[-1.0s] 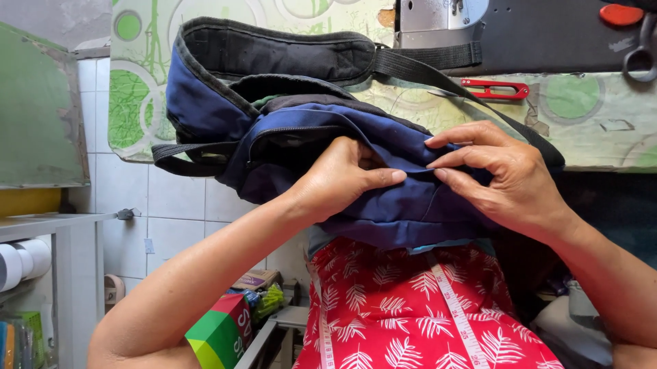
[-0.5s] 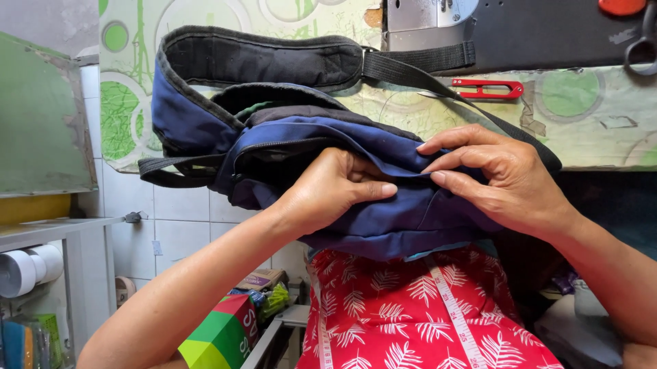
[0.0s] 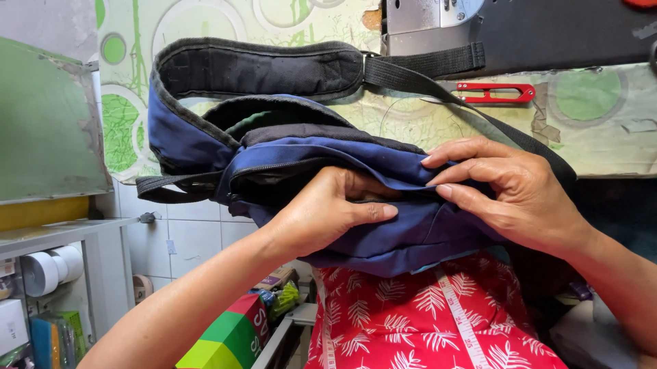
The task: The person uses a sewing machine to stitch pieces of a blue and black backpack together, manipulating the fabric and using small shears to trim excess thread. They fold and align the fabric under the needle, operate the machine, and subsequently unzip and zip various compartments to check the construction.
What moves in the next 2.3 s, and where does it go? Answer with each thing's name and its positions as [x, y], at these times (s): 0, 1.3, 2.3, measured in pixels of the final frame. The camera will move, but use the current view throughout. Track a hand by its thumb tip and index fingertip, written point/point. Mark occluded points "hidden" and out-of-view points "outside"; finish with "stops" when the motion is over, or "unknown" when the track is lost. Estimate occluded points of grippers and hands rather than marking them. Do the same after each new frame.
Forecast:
left hand: [396, 215]/[410, 193] [405, 208]/[419, 195] [411, 196]/[421, 192]

